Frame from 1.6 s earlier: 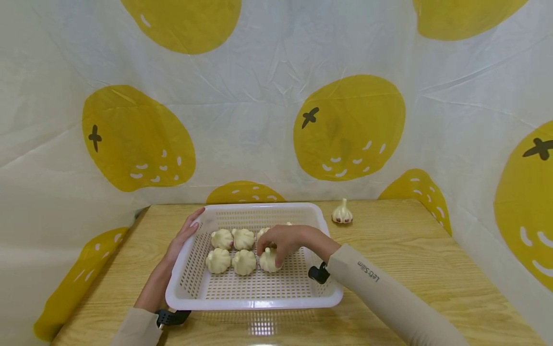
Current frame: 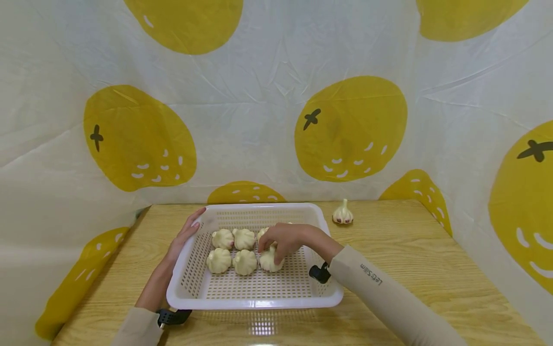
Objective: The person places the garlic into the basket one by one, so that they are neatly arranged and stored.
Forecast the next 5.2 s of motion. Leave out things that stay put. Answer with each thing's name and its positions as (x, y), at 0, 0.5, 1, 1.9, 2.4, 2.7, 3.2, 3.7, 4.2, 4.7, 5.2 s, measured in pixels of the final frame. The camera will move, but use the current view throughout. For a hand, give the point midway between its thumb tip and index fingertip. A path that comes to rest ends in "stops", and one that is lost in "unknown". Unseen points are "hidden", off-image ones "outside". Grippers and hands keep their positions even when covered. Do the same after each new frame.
right hand: (272, 261) (275, 253) (276, 244) (294, 225) (321, 208) (333, 201) (346, 195) (352, 198) (350, 203) (348, 209) (346, 216)

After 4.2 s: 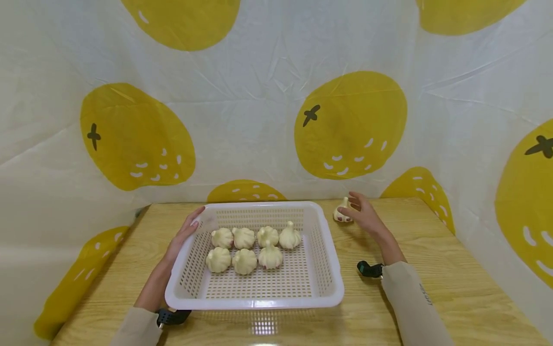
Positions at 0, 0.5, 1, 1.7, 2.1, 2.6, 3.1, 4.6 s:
right hand: (352, 201) (349, 207) (347, 214) (347, 214) (348, 214) (348, 213) (346, 213) (346, 206)

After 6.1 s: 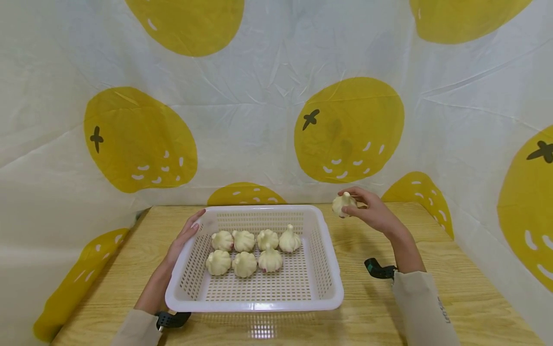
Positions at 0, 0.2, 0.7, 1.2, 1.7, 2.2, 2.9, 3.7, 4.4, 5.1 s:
white garlic bulb: (344, 205) (343, 204) (342, 204) (340, 204) (337, 205) (332, 208) (320, 216) (308, 227) (303, 239) (300, 240)
right hand: (347, 202) (347, 201) (345, 201) (343, 201) (339, 202) (335, 205) (322, 213) (311, 226) (303, 238) (300, 240)

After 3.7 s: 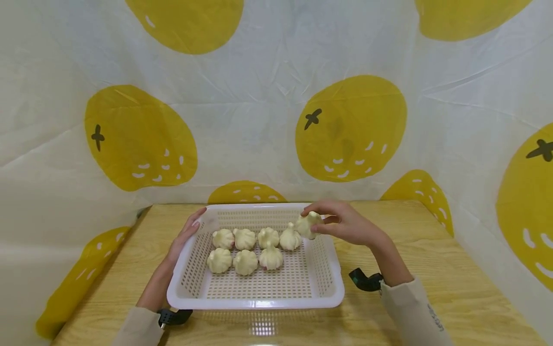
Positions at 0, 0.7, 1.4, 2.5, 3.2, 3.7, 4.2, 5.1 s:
white garlic bulb: (308, 225) (303, 237) (301, 238) (294, 243) (295, 251) (296, 255) (296, 257) (296, 260)
right hand: (312, 225) (303, 236) (300, 238) (291, 242) (296, 248) (297, 250) (296, 252) (295, 255)

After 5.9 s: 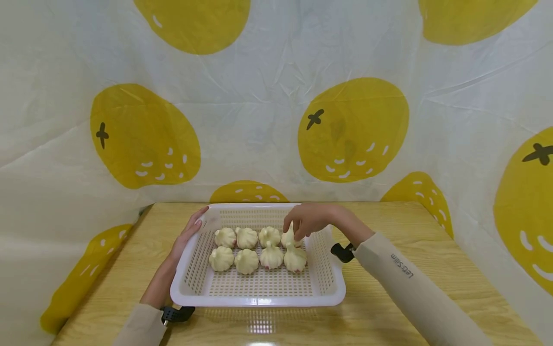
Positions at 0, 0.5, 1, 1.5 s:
right hand: (295, 238) (311, 225) (343, 220) (353, 221)

